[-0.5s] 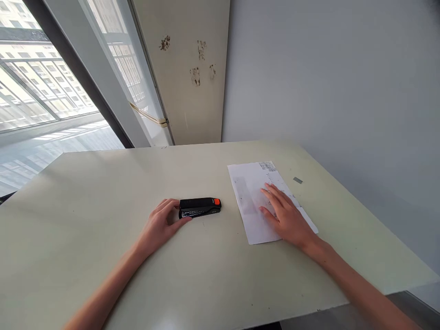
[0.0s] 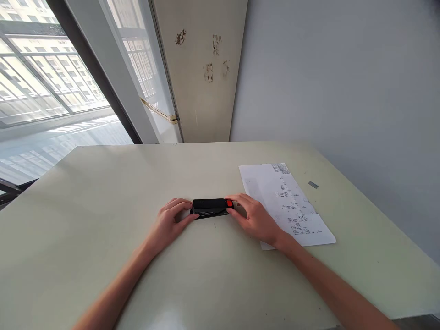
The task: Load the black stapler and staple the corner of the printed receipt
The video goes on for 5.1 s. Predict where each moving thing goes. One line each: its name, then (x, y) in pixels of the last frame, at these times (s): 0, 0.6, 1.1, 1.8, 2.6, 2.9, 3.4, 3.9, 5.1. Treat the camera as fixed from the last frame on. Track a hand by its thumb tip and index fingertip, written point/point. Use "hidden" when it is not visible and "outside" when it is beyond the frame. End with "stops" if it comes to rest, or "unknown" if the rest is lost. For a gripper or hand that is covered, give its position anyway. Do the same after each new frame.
black stapler with orange button: (212, 207) (213, 207) (214, 210) (213, 211) (207, 225) (207, 228) (210, 230) (218, 208) (188, 178)
left hand: (198, 214)/(194, 214) (197, 214)/(195, 214) (199, 216)/(198, 217) (164, 190)/(175, 197) (178, 201)/(193, 197) (180, 206)/(192, 198) (181, 206)/(190, 199) (177, 200)/(186, 192) (167, 201)/(178, 198)
right hand: (230, 210)/(223, 201) (231, 209)/(225, 203) (232, 200)/(224, 205) (223, 212)/(222, 205) (215, 220)/(208, 226) (214, 222)/(208, 230) (218, 220)/(211, 234) (228, 210)/(228, 205) (192, 180)/(192, 173)

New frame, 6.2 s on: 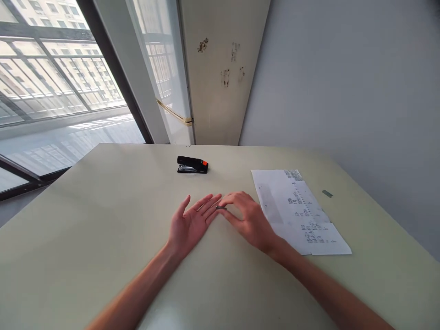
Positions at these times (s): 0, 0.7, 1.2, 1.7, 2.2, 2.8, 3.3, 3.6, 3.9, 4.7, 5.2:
printed white paper receipt: (294, 211) (294, 211) (294, 211) (294, 211) (294, 211) (294, 211) (265, 204) (258, 200) (251, 215) (222, 225) (222, 225)
small gray staple strip: (327, 193) (327, 193) (327, 193) (327, 193) (327, 193) (314, 186) (288, 189) (209, 215) stops
small gray staple strip: (221, 207) (337, 197) hidden hidden hidden hidden (338, 201) stops
left hand: (193, 196)/(211, 194) (191, 194)/(202, 192) (191, 194)/(200, 193) (199, 198)/(188, 210) (199, 199)/(190, 205) (200, 199)/(191, 204) (205, 199)/(200, 208) (232, 228)/(233, 212) (225, 241)/(225, 223) (189, 202)/(186, 180) (193, 163)/(189, 159)
right hand: (221, 211)/(219, 211) (339, 198)/(341, 198) (302, 192)/(300, 192) (307, 193)/(305, 193) (328, 193)/(331, 187) (316, 191)/(318, 188) (283, 203)/(282, 191) (285, 199)/(281, 194) (284, 203)/(278, 199) stops

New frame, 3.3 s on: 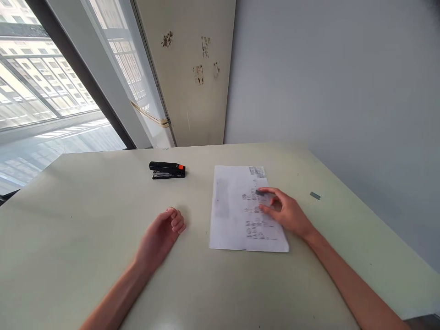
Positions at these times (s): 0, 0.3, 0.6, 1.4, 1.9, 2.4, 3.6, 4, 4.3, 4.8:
black stapler with orange button: (167, 171) (167, 171) (167, 171) (167, 171) (168, 171) (231, 193) (249, 212) stops
printed white paper receipt: (244, 208) (229, 208) (221, 226) (176, 244) stops
small gray staple strip: (261, 192) (172, 235) stops
left hand: (176, 212)/(170, 223) (207, 241)/(207, 223) (199, 256)/(199, 236) (157, 217)/(155, 192) (167, 171)/(164, 167) (227, 195)/(223, 186) (217, 235)/(211, 206) (234, 219)/(234, 211) (235, 218)/(233, 213) (235, 218)/(232, 215)
right hand: (261, 205)/(261, 192) (263, 201)/(259, 195) (262, 205)/(257, 201) (261, 207)/(256, 204) (262, 204)/(257, 204) (266, 200)/(260, 201) (268, 199)/(259, 203) (268, 198)/(258, 203) (268, 199)/(257, 203) (257, 211)/(253, 202)

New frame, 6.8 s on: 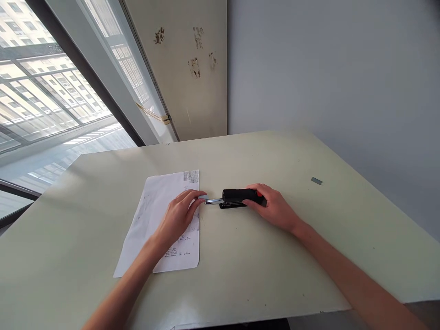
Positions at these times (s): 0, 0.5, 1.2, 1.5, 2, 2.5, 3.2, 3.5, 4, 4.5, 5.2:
small gray staple strip: (203, 197) (209, 201) (211, 202) (211, 202) (214, 203) (216, 202) (216, 200) (216, 200) (212, 201) (212, 197) (210, 200)
left hand: (202, 199)/(207, 197) (211, 202)/(213, 201) (211, 203)/(214, 202) (210, 205)/(212, 199) (214, 205)/(219, 199) (215, 204)/(219, 200) (214, 204)/(218, 199) (216, 204)/(219, 199) (212, 205)/(214, 200) (209, 198)/(210, 198) (209, 201)/(214, 199)

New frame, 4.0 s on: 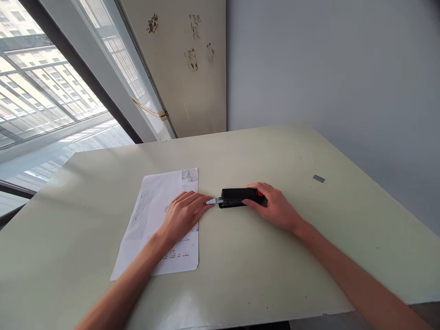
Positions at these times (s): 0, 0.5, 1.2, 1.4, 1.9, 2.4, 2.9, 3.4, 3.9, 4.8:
black stapler with orange button: (241, 197) (242, 198) (242, 197) (242, 197) (242, 197) (242, 213) (245, 215) (242, 205) (242, 203) (230, 203)
printed white paper receipt: (161, 221) (161, 221) (161, 221) (161, 221) (161, 221) (161, 221) (161, 221) (162, 256) (181, 272) (194, 261)
left hand: (211, 205)/(213, 200) (207, 198)/(209, 198) (208, 201)/(213, 199) (209, 201)/(212, 201) (211, 207)/(211, 198) (226, 227)/(220, 214) (207, 204)/(204, 192) (179, 189)/(173, 194) (193, 198)/(190, 193) (224, 248)/(226, 223)
right hand: (245, 200)/(244, 194) (245, 200)/(244, 195) (246, 199)/(244, 194) (245, 200)/(244, 194) (245, 200)/(245, 195) (245, 216)/(244, 209) (247, 217)/(246, 210) (246, 209)/(245, 202) (242, 209)/(242, 202) (221, 186)/(222, 187)

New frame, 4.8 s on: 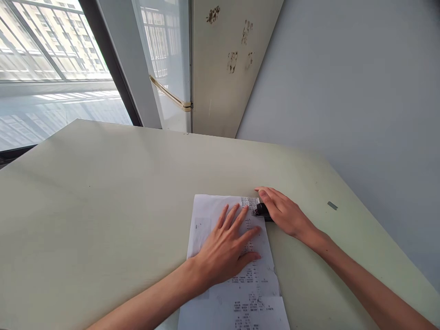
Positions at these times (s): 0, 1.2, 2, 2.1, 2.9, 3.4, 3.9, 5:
black stapler with orange button: (265, 211) (262, 211) (260, 212) (260, 211) (254, 211) (264, 211) (276, 212) (252, 190)
printed white paper receipt: (230, 266) (233, 265) (233, 266) (233, 266) (232, 256) (229, 267) (221, 269) (205, 280)
left hand: (258, 257)/(261, 230) (262, 258)/(262, 233) (261, 256)/(262, 233) (261, 256)/(261, 233) (259, 256)/(260, 230) (257, 257)/(259, 232) (204, 214)/(199, 193) (192, 218)/(172, 222)
right hand: (262, 192)/(253, 192) (262, 193)/(253, 194) (261, 194)/(252, 196) (260, 194)/(253, 196) (255, 196)/(249, 190) (267, 194)/(254, 193) (283, 218)/(278, 206) (301, 223)/(292, 214)

